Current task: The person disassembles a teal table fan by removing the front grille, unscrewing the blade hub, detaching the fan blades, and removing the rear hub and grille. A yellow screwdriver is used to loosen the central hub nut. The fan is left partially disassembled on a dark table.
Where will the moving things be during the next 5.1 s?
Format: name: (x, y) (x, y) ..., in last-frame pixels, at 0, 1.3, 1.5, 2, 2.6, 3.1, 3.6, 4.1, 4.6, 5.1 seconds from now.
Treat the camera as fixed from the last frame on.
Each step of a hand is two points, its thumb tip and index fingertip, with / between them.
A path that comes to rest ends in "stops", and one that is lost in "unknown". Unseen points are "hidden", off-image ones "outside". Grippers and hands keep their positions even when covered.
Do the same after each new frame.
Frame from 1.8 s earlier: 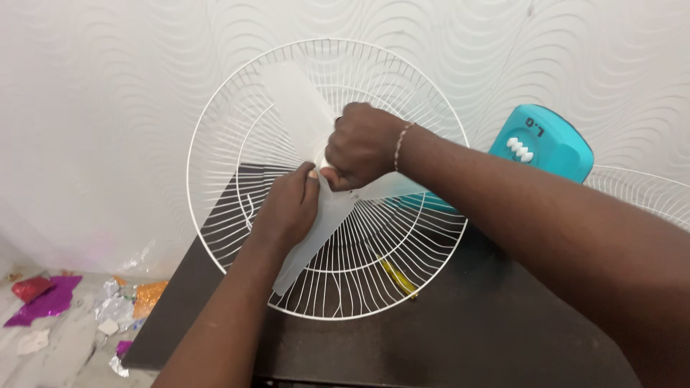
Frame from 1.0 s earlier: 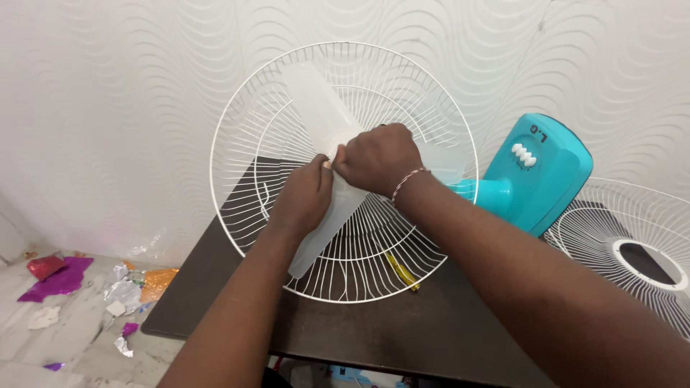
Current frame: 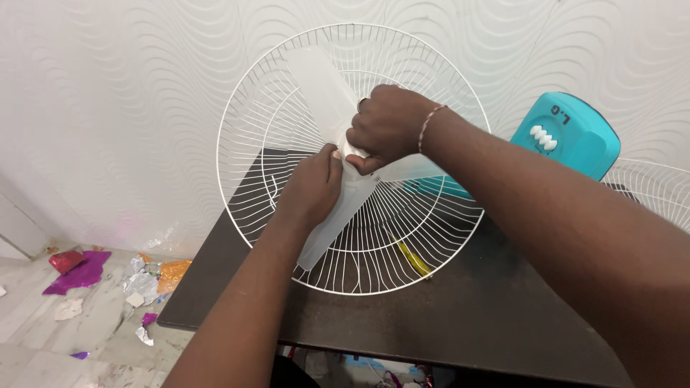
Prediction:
translucent three-blade fan propeller: (351, 153) (352, 153) (348, 156) (345, 159) (349, 153) (346, 153) (358, 152) (372, 164) (374, 161) (371, 153)
white round blade cap nut: (353, 148) (356, 144) (355, 144) (351, 150) (357, 143) (353, 145) (359, 149) (373, 153) hidden hidden
left hand: (337, 151)/(338, 159) (358, 203)/(339, 114) (359, 195)/(337, 123) (361, 196)/(338, 129) (361, 191)/(337, 124) (356, 194)/(338, 123) (358, 173)/(335, 116) (380, 161)/(347, 148) (379, 140)/(356, 155) (388, 134)/(357, 162)
right hand: (349, 159)/(388, 136) (348, 145)/(377, 145) (342, 150)/(377, 141) (350, 144)/(376, 150) (347, 144)/(384, 150) (349, 160)/(386, 137) (367, 129)/(390, 146) (388, 163)/(391, 179) (391, 161)/(392, 178) (380, 178)/(369, 199)

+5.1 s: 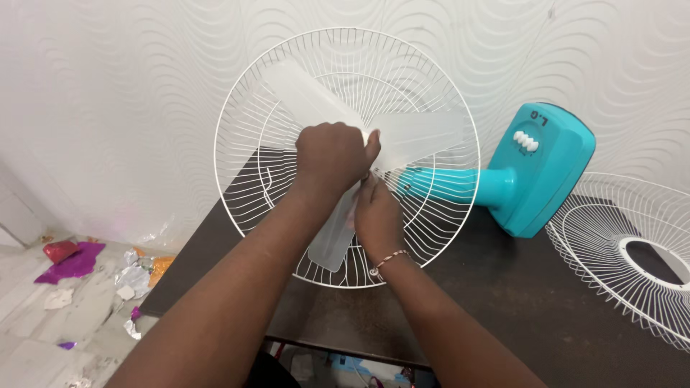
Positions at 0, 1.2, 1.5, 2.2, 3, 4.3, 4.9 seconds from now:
left hand: (377, 133)/(346, 159) (354, 180)/(348, 123) (356, 185)/(353, 135) (360, 185)/(346, 140) (354, 169)/(357, 131) (356, 201)/(346, 127) (345, 186)/(343, 122)
right hand: (367, 175)/(357, 195) (355, 178)/(378, 146) (355, 166)/(364, 136) (369, 157)/(367, 140) (370, 159)/(369, 145) (343, 159)/(369, 144) (355, 163)/(357, 142)

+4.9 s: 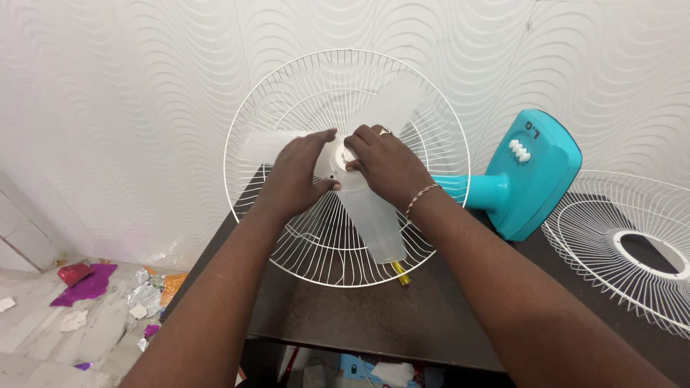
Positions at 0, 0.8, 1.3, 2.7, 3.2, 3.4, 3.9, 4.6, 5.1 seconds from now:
left hand: (341, 191)/(335, 130) (355, 203)/(343, 132) (347, 198)/(343, 128) (340, 202)/(348, 130) (341, 200)/(344, 126) stops
right hand: (348, 168)/(349, 148) (336, 159)/(361, 152) (338, 164)/(354, 145) (333, 158)/(367, 164) (349, 176)/(368, 142) (347, 169)/(363, 136) (335, 165)/(368, 150) (360, 169)/(342, 144) (335, 170)/(360, 146)

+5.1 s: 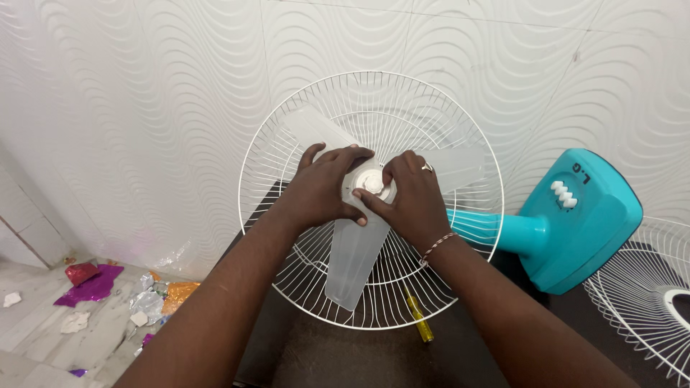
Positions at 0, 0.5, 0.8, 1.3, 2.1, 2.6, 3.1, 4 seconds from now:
white round blade cap nut: (371, 182) (373, 184) (373, 183) (373, 182) (374, 181) (374, 184) (380, 187) (599, 248)
left hand: (365, 230)/(370, 155) (368, 230)/(368, 153) (367, 229)/(367, 152) (366, 228)/(367, 152) (367, 229)/(367, 152) (368, 228)/(367, 151) (376, 216)/(372, 159) (405, 218)/(414, 181)
right hand: (359, 199)/(387, 176) (356, 207)/(389, 172) (366, 211)/(397, 183) (366, 210)/(391, 183) (367, 209)/(393, 178) (371, 208)/(392, 172) (378, 206)/(393, 182) (569, 247)/(624, 233)

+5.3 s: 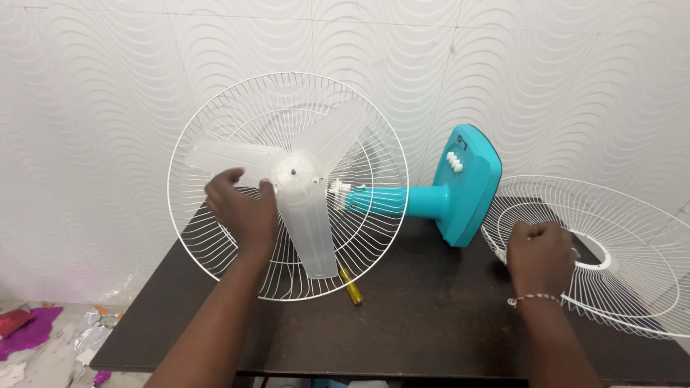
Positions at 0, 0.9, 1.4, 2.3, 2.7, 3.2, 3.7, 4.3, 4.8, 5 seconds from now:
translucent three-blade fan propeller: (294, 174) (296, 173) (293, 173) (292, 173) (290, 172) (289, 168) (307, 152) (480, 116) (628, 174) (614, 215)
left hand: (266, 186)/(238, 174) (292, 167)/(289, 172) (291, 171)/(293, 174) (291, 171)/(287, 171) (281, 171)/(288, 174) (264, 172)/(283, 173) (280, 161)/(295, 164) (451, 169)/(437, 132) (517, 251)/(522, 218) (514, 281)/(524, 253)
right hand: (526, 229)/(531, 237) (305, 178)/(335, 174) (296, 170)/(302, 184) (298, 176)/(299, 179) (304, 183)/(304, 184) (309, 181)/(304, 178) (328, 161)/(322, 159) (495, 137)/(489, 128) (630, 192)/(643, 198) (612, 216)/(613, 222)

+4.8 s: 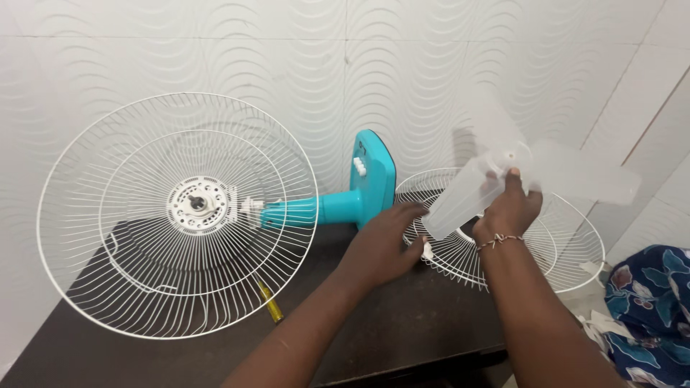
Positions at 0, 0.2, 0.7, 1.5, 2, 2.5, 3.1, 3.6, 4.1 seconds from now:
translucent three-blade fan propeller: (509, 157) (507, 193) (489, 214) stops
left hand: (425, 240)/(425, 209) (430, 268)/(435, 241) (420, 289)/(429, 252) (381, 264)/(384, 257) (210, 215)/(203, 186) (208, 232)/(195, 196) (218, 230)/(191, 212) (222, 235)/(191, 211) (224, 236)/(193, 209)
right hand: (513, 173)/(525, 175) (507, 194)/(510, 199) (475, 216)/(467, 217) (450, 177)/(469, 169) (268, 198)/(267, 180) (222, 218)/(213, 179) (224, 216)/(208, 185) (228, 214)/(208, 182) (229, 214)/(209, 182)

